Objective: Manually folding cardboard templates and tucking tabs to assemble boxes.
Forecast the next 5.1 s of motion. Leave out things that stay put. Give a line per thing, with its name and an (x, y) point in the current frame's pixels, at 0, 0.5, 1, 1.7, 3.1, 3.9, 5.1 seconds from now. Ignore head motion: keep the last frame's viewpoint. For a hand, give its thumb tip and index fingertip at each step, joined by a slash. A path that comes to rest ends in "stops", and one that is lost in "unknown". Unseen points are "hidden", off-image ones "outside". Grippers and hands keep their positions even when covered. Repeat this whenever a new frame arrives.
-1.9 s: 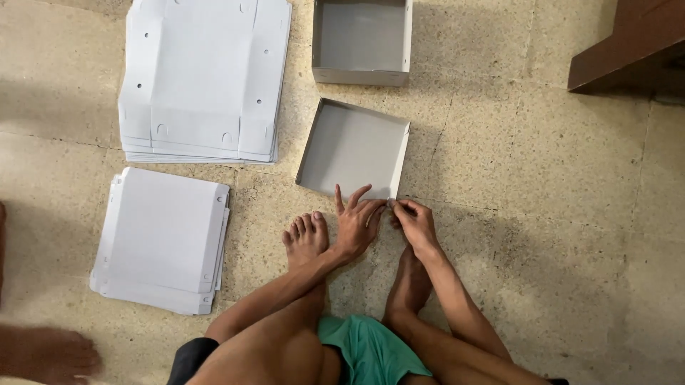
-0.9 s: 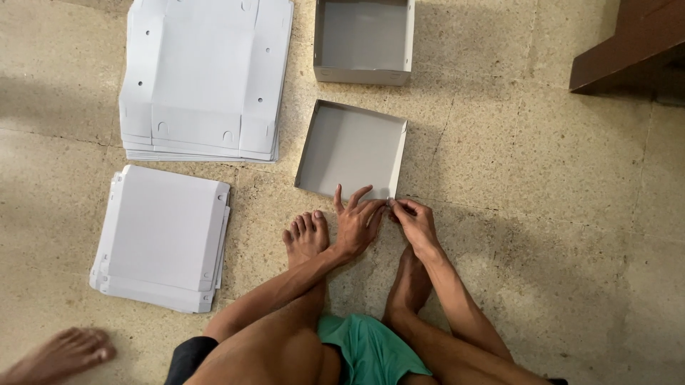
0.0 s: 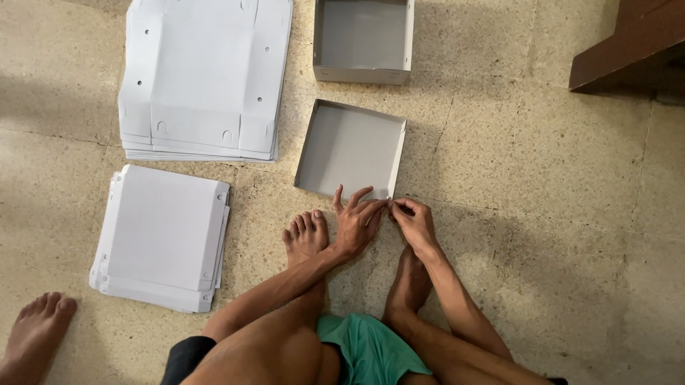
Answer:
shallow white cardboard box lid: (351, 151) (365, 152) (365, 152) (373, 166) (374, 167) (372, 159) (395, 126)
left hand: (382, 208)/(386, 202) (392, 216)/(398, 206) (393, 217)/(396, 193) (323, 203)/(315, 210) (324, 203)/(316, 208) (325, 202)/(327, 190) (328, 179)/(330, 168)
right hand: (388, 202)/(387, 206) (404, 210)/(398, 211) (402, 202)/(403, 210) (408, 213)/(415, 227) (408, 213)/(413, 225) (407, 208)/(409, 199) (444, 192)/(450, 175)

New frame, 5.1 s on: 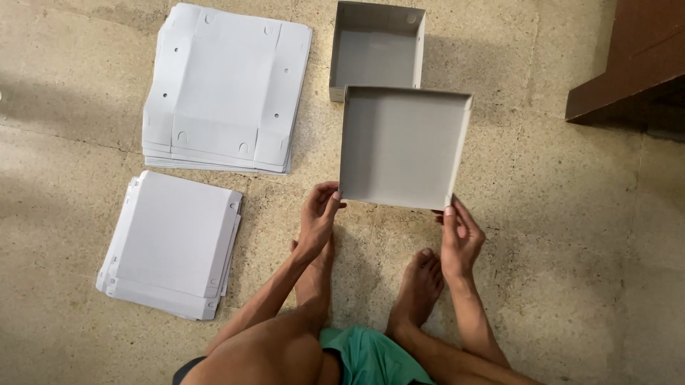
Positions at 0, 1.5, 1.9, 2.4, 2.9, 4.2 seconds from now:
shallow white cardboard box lid: (404, 148) (537, 168) (534, 171) (513, 180) (421, 157) (377, 148)
deep gray cardboard box base: (378, 49) (378, 49) (400, 53) (387, 151) (375, 143) hidden
left hand: (340, 193)/(341, 183) (409, 94)/(414, 68) (408, 109)/(414, 108) (410, 201)/(413, 195) (372, 188)/(371, 181) (334, 182)/(328, 183)
right hand: (447, 210)/(453, 195) (507, 194)/(485, 178) (507, 194)/(484, 180) (500, 205)/(472, 192) (463, 161)/(460, 164) (422, 183)/(419, 187)

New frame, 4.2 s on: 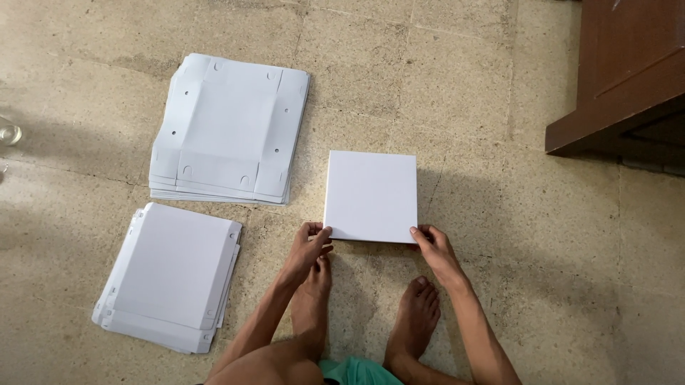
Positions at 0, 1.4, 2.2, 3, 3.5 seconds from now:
shallow white cardboard box lid: (370, 197) (372, 195) (377, 194) (387, 187) (387, 183)
left hand: (332, 228)/(326, 230) (330, 231)/(324, 231) (346, 226)/(326, 212) (343, 201)/(343, 181) (356, 216)/(354, 190)
right hand: (413, 229)/(411, 233) (412, 235)/(410, 242) (428, 226)/(445, 212) (411, 236)/(428, 220) (387, 240)/(395, 212)

